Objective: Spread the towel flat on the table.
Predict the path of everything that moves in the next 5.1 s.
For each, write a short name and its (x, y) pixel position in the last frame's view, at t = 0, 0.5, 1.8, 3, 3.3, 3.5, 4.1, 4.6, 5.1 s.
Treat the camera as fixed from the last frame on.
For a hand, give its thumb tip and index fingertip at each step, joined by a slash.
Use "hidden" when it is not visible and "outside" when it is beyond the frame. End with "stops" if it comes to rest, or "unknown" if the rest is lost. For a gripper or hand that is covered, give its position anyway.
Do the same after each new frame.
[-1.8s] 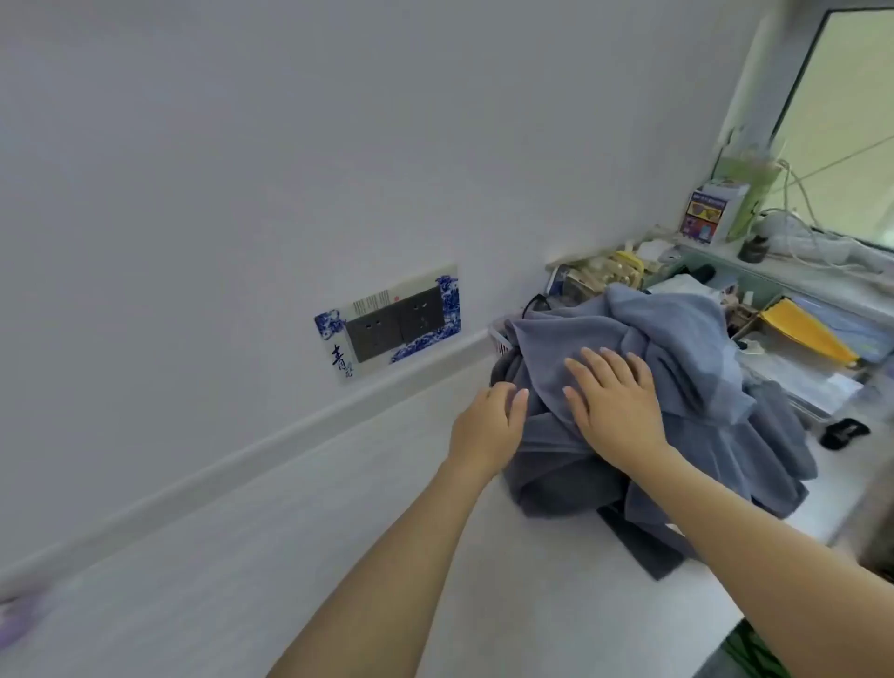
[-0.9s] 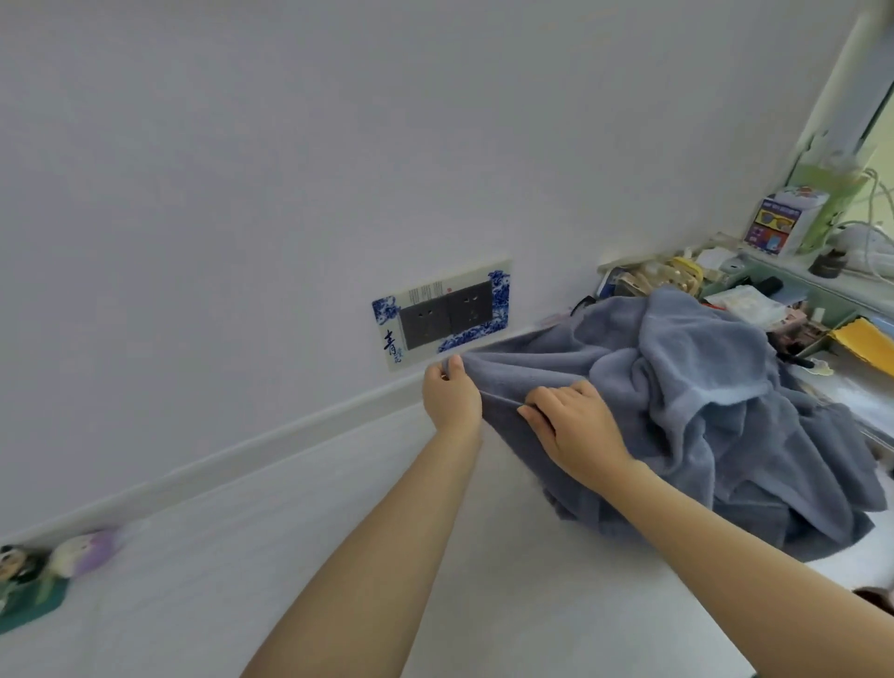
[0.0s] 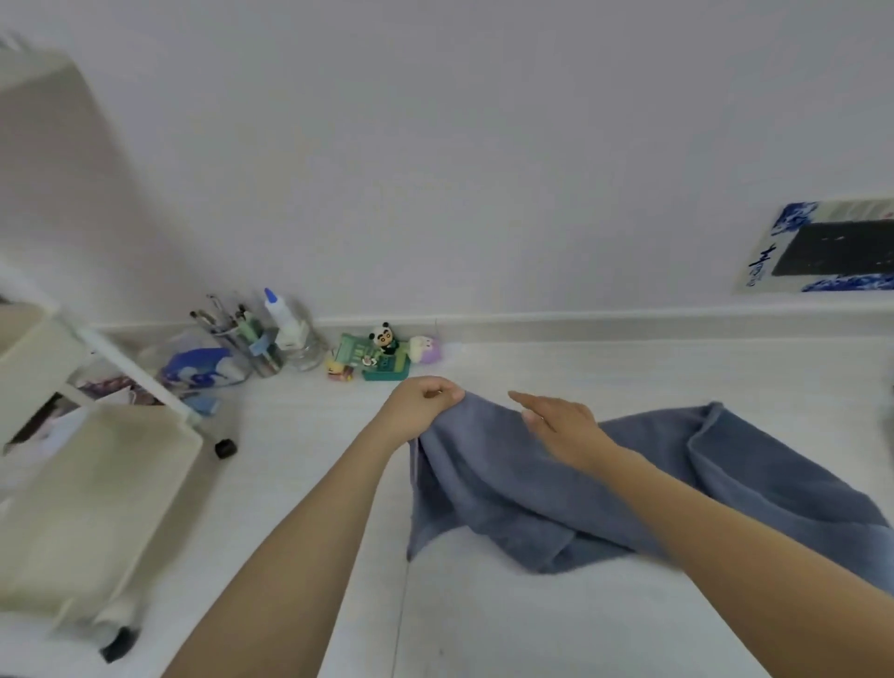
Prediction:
blue-gray towel: (643, 482) (540, 484) (506, 498) (486, 531) (513, 519) (527, 528) (561, 533) (607, 540) (684, 579)
left hand: (459, 391)/(464, 397) (387, 416)/(376, 424) (359, 393)/(325, 399) (380, 437)/(358, 412) (481, 435)/(480, 418) (602, 463)/(612, 451) (623, 481)/(608, 472) (668, 455)/(635, 472) (765, 340)/(728, 383)
right hand: (523, 406)/(510, 389) (472, 371)/(485, 393) (515, 339)/(543, 361) (435, 442)/(444, 408) (565, 476)/(578, 469) (653, 527)/(646, 509) (797, 477)/(796, 490) (793, 465)/(801, 486) outside

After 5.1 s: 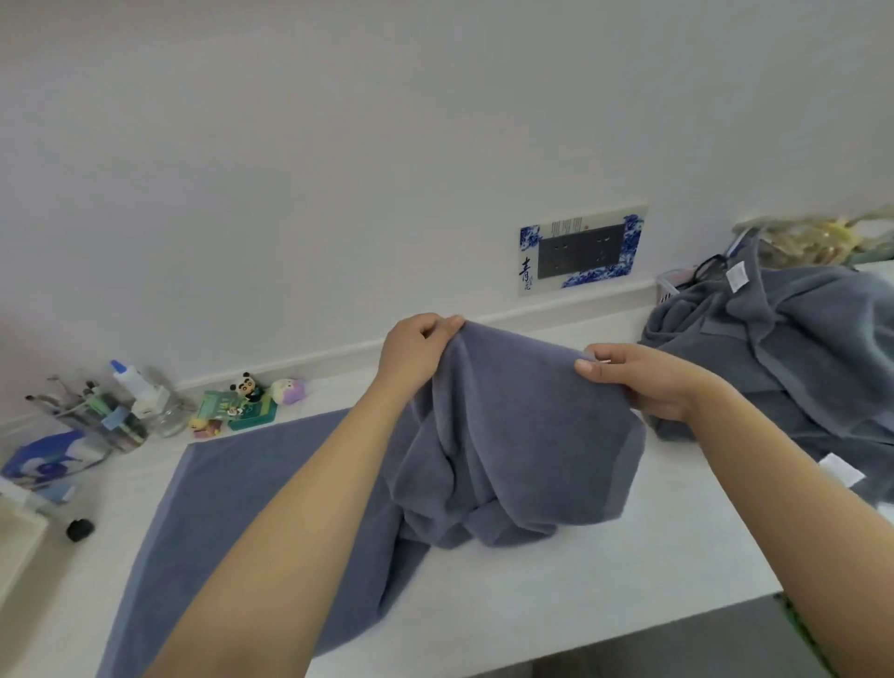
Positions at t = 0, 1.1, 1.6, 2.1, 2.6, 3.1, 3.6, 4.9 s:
blue-gray towel: (426, 482) (497, 427) (474, 446) (419, 481) (367, 493) (360, 488) (385, 478) (401, 508)
left hand: (457, 313)/(434, 344) (564, 326)/(567, 332) (490, 381)/(484, 378) (364, 473)/(333, 470) (269, 508)/(237, 502) (290, 507)/(272, 487) (334, 488)/(322, 464) (335, 609)/(329, 586)
right hand: (575, 365)/(586, 378) (631, 317)/(626, 322) (545, 375)/(540, 375) (457, 446)/(468, 418) (408, 476)/(414, 446) (388, 477)/(403, 448) (481, 457)/(497, 430) (486, 560)/(480, 522)

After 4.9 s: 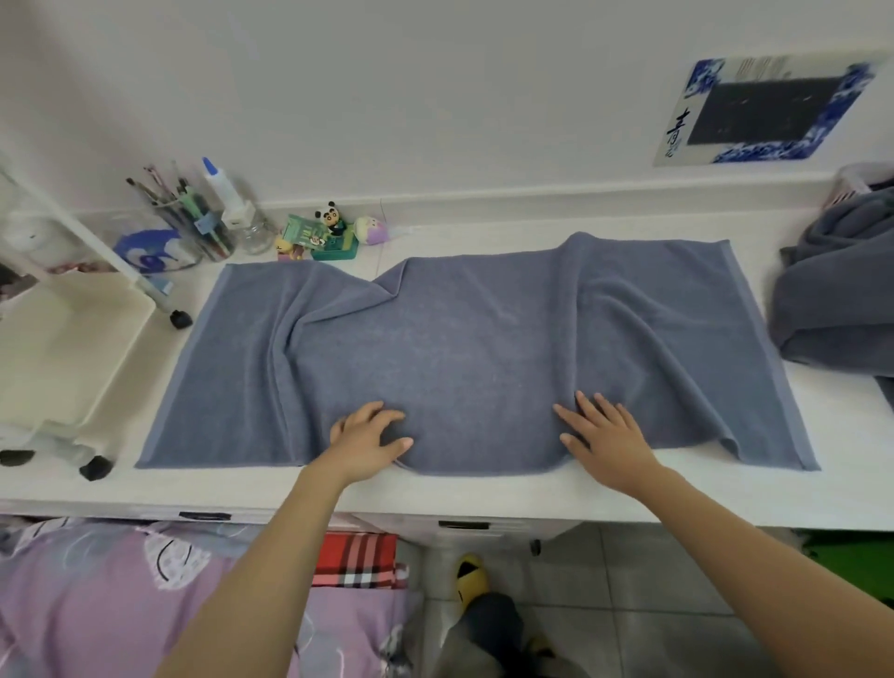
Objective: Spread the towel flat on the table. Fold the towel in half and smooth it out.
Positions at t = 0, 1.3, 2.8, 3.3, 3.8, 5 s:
blue-gray towel: (482, 363) (480, 345) (449, 361) (413, 370) (387, 368) (445, 358)
left hand: (409, 435)/(402, 417) (609, 348)/(582, 320) (340, 333)/(322, 311) (243, 349)/(238, 338) (214, 346)/(196, 346) (325, 291)/(318, 307)
right hand: (561, 430)/(559, 395) (755, 393)/(766, 409) (420, 339)/(439, 321) (364, 363)/(397, 360) (309, 358)/(337, 343) (396, 310)/(395, 316)

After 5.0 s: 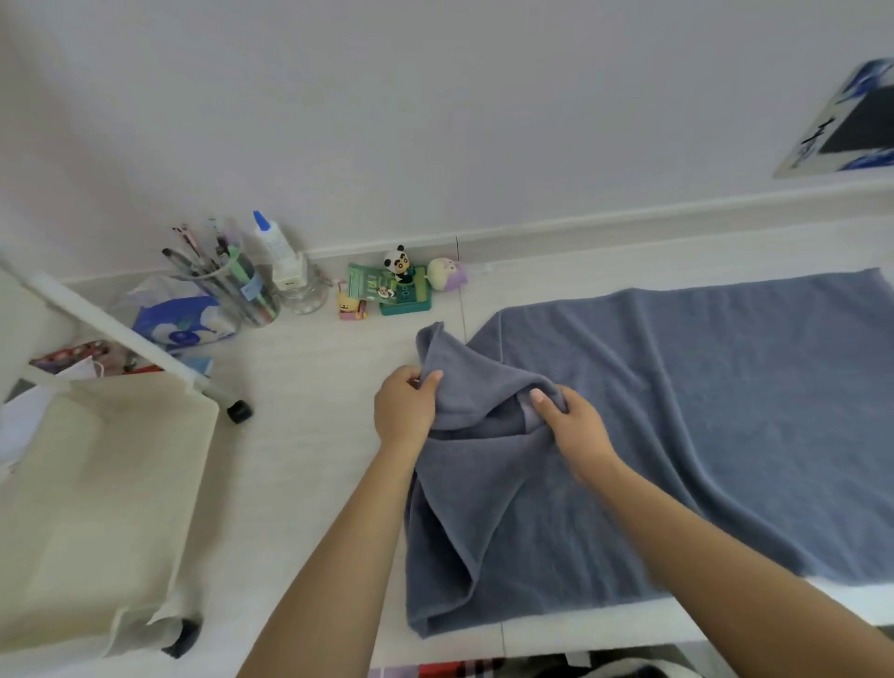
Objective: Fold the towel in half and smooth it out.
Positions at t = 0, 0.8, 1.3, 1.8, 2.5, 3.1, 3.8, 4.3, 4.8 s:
blue-gray towel: (615, 447) (784, 427) (803, 422) (823, 406) (773, 398) (758, 388) (754, 380) (785, 387) (806, 387)
left hand: (434, 368)/(428, 388) (761, 286)/(749, 301) (860, 279)/(865, 281) outside/(891, 259) (812, 273)/(804, 277) (818, 261)/(812, 268) (874, 348)/(862, 320) (888, 346)/(863, 316) outside
right hand: (535, 388)/(528, 392) (874, 367)/(848, 402) outside outside outside outside outside outside outside

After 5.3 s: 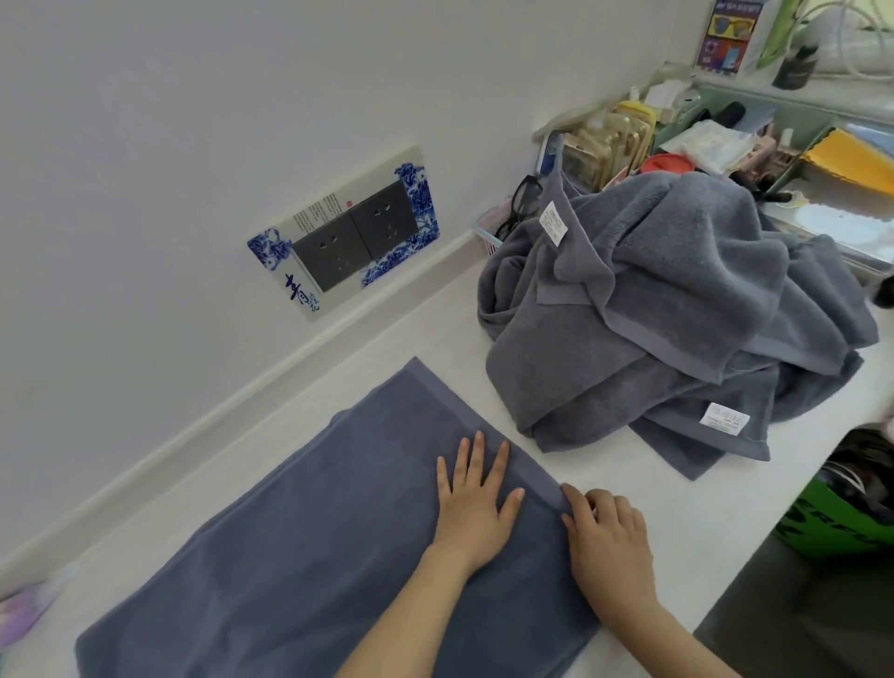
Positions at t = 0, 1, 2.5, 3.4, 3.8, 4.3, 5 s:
blue-gray towel: (370, 566) (386, 587) (367, 621) (344, 649) (352, 644) (364, 607) (364, 607)
left hand: (522, 486)/(501, 432) outside outside outside outside outside outside
right hand: (578, 512)/(577, 490) outside/(377, 615) outside/(406, 611) outside outside outside/(379, 619) (293, 615)/(284, 573)

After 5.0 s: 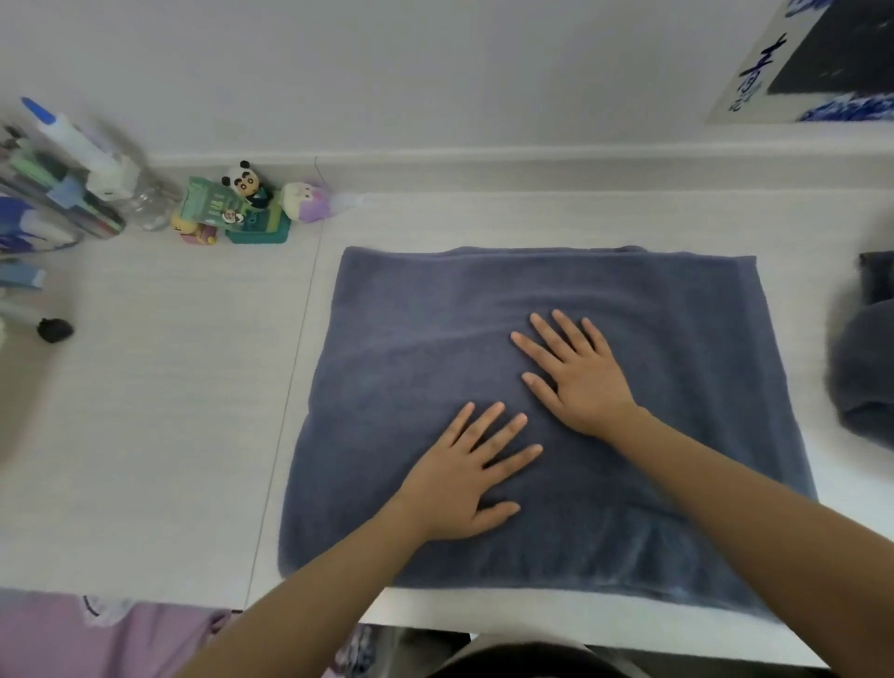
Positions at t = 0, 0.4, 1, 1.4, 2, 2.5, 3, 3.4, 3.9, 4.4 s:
left hand: (514, 495)/(533, 438) (551, 515)/(590, 482) (578, 532)/(617, 497) (573, 542)/(612, 508) (575, 525)/(596, 466) (459, 330)/(444, 283) (426, 275)/(409, 238) (511, 311)/(516, 265) (519, 304)/(511, 258) (439, 306)/(442, 293)
right hand: (526, 368)/(521, 332) (523, 360)/(507, 326) (610, 365)/(600, 333) (637, 388)/(628, 355) (697, 482)/(722, 441) (599, 442)/(613, 402) (544, 396)/(560, 359) (554, 306)/(561, 274) (645, 278)/(658, 248) (591, 319)/(600, 291)

